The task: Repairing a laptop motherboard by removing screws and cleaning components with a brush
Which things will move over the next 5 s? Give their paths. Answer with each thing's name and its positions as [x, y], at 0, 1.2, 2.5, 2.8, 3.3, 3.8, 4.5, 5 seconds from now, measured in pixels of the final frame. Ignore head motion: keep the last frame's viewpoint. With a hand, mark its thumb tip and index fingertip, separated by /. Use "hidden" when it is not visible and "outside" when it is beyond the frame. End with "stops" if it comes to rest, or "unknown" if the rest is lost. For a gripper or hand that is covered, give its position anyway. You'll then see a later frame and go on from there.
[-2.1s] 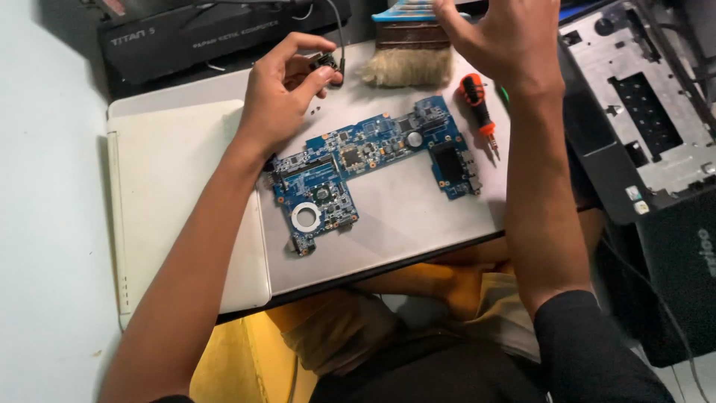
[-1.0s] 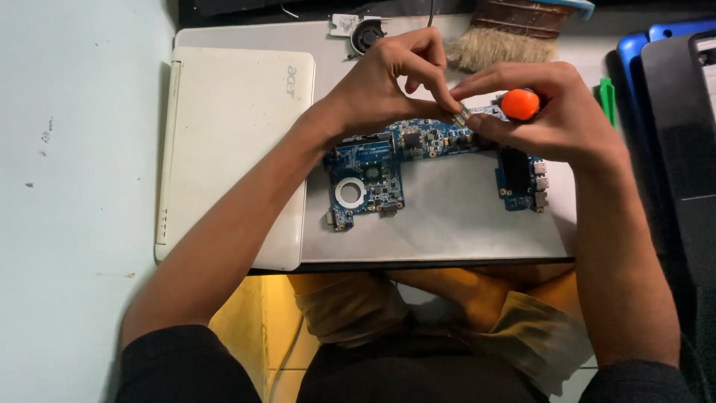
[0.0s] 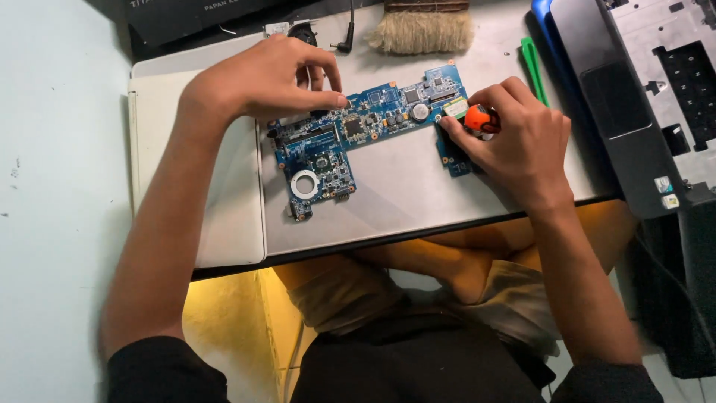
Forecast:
orange and black screwdriver: [481, 119] [463, 122] [472, 117] [479, 108] [481, 105] [480, 107] [474, 119] [471, 124]
small wireless card with white label: [455, 109] [441, 102] stops
left hand: [344, 104]/[334, 101] [423, 103]/[424, 90] [430, 101]/[416, 95] [431, 100]/[416, 95] [430, 105]/[421, 99] [433, 104]/[419, 97] [433, 101]/[424, 92] [432, 102]/[424, 92]
right hand: [443, 120]/[475, 111] [459, 106]/[447, 99] [464, 115]/[450, 102] [451, 108]/[459, 98] [453, 111]/[461, 106] [452, 109]/[460, 102] [459, 124]/[449, 106] [453, 124]/[454, 114]

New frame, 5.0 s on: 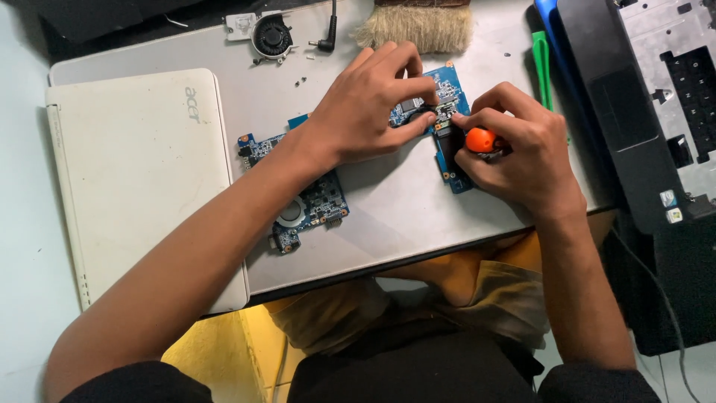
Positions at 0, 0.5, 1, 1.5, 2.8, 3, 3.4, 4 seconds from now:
orange and black screwdriver: [482, 141] [477, 150] [588, 57] [361, 42] [555, 90] [539, 106] [535, 104] [516, 121]
tiny black screw: [303, 78] [303, 78] [303, 78] [303, 78] [468, 101] [456, 117] [451, 115] [443, 116]
left hand: [436, 115]/[427, 103] [426, 142]/[436, 119] [436, 136]/[433, 120] [428, 122]/[429, 123] [449, 123]/[443, 106] [443, 124]/[457, 101] [445, 125]/[450, 118] [431, 115]/[430, 121]
right hand: [458, 138]/[460, 128] [459, 148]/[460, 130] outside/[609, 30] [351, 35]/[360, 25] [599, 52]/[588, 74] [576, 71]/[564, 90] [566, 70]/[552, 90] [536, 107]/[538, 103]

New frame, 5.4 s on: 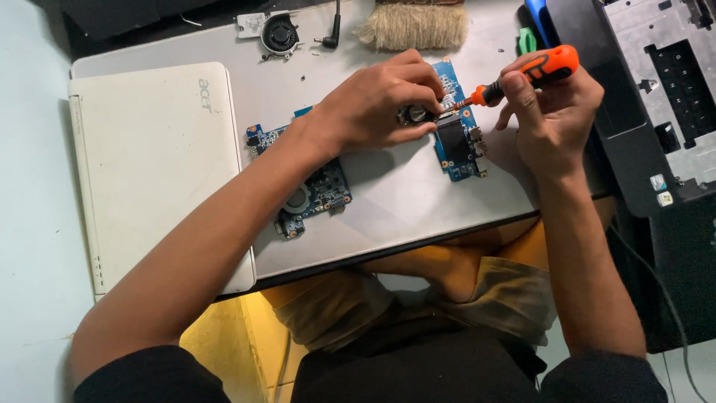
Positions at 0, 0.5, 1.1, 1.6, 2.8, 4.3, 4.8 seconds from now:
orange and black screwdriver: [512, 82] [507, 85] [464, 78] [462, 85] [447, 91] [457, 80] [457, 76]
right hand: [510, 80]/[510, 74] [493, 85]/[501, 78] [456, 84]/[467, 45] [436, 67]/[489, 60] [446, 49]/[477, 48] [443, 51]/[510, 56] [468, 51]/[506, 54]

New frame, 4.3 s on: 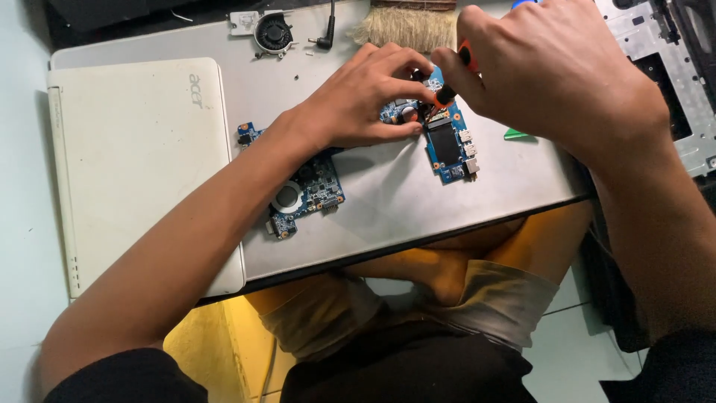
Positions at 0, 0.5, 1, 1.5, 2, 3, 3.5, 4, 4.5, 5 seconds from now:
orange and black screwdriver: [452, 83] [452, 78] [455, 82] [448, 72] [456, 74] [452, 79] [471, 87] [450, 99] [438, 84] [439, 101]
right hand: [439, 54]/[502, 61] [464, 55]/[499, 58] [441, 74]/[482, 59] [438, 65]/[476, 53] [447, 64]/[470, 43] [420, 99]/[479, 59] [454, 79]/[507, 79] [434, 49]/[495, 78] [428, 85]/[467, 76] [447, 67]/[504, 87]

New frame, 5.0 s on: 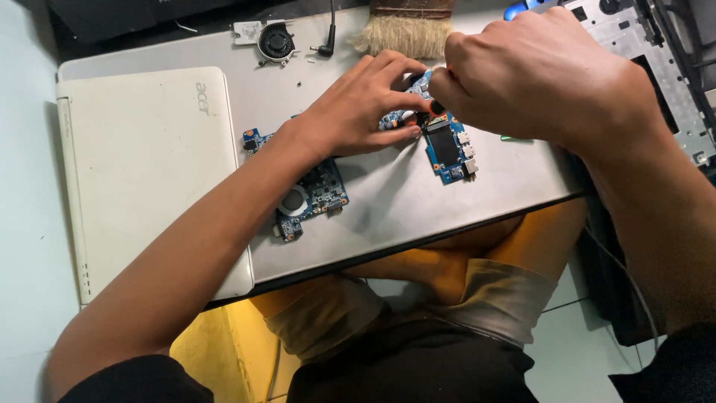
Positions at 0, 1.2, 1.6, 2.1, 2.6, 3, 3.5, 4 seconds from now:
orange and black screwdriver: [439, 104] [460, 87] [450, 89] [454, 92] [457, 88] [445, 84] [476, 58] [364, 69]
left hand: [418, 134]/[430, 113] [417, 132]/[432, 109] [417, 131]/[428, 110] [416, 132]/[430, 109] [418, 133]/[429, 111] [419, 132]/[424, 113] [420, 130]/[427, 100] outside/[316, 15]
right hand: [446, 72]/[500, 90] [447, 82]/[487, 66] [442, 90]/[474, 74] [451, 104]/[477, 82] [446, 106]/[471, 75] [438, 103]/[465, 77] [462, 78]/[474, 56] [368, 70]/[370, 58]

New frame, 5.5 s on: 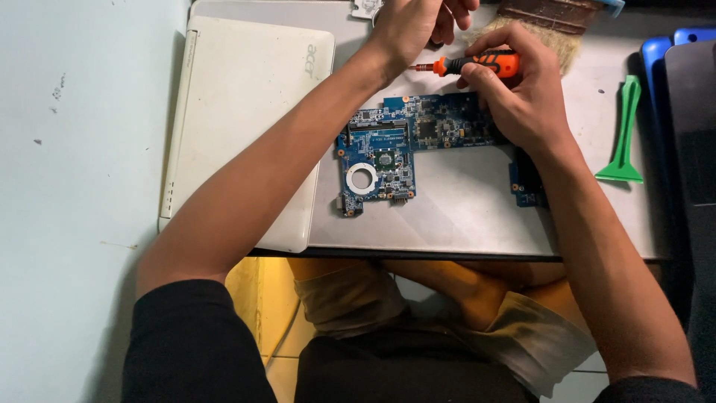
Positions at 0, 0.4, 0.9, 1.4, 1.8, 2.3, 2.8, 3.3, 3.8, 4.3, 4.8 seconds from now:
orange and black screwdriver: [470, 65] [558, 54] [576, 75] [580, 76] [581, 75] [580, 74] [568, 75] [581, 67] [582, 62] [606, 57] [595, 68]
tiny black screw: hidden hidden [496, 75] [498, 74] [501, 70] [498, 67] [492, 65] [502, 57] [508, 41] [515, 64] [507, 90]
left hand: outside/[470, 12] [476, 16]/[485, 39] [492, 86]/[502, 80] [502, 82]/[496, 81] [505, 80]/[493, 83] [504, 73]/[492, 78] [498, 72]/[490, 74] [506, 60]/[502, 57] [506, 52]/[514, 39] [514, 76]/[517, 68] [509, 98]/[507, 95]
right hand: [466, 65]/[472, 56] [565, 56]/[567, 47] [592, 74]/[590, 68] [594, 74]/[594, 68] [594, 73]/[596, 67] [589, 77]/[593, 66] [572, 86]/[581, 64] [586, 55]/[587, 60] [591, 67]/[583, 58] [613, 59]/[619, 48] [595, 61]/[593, 42]

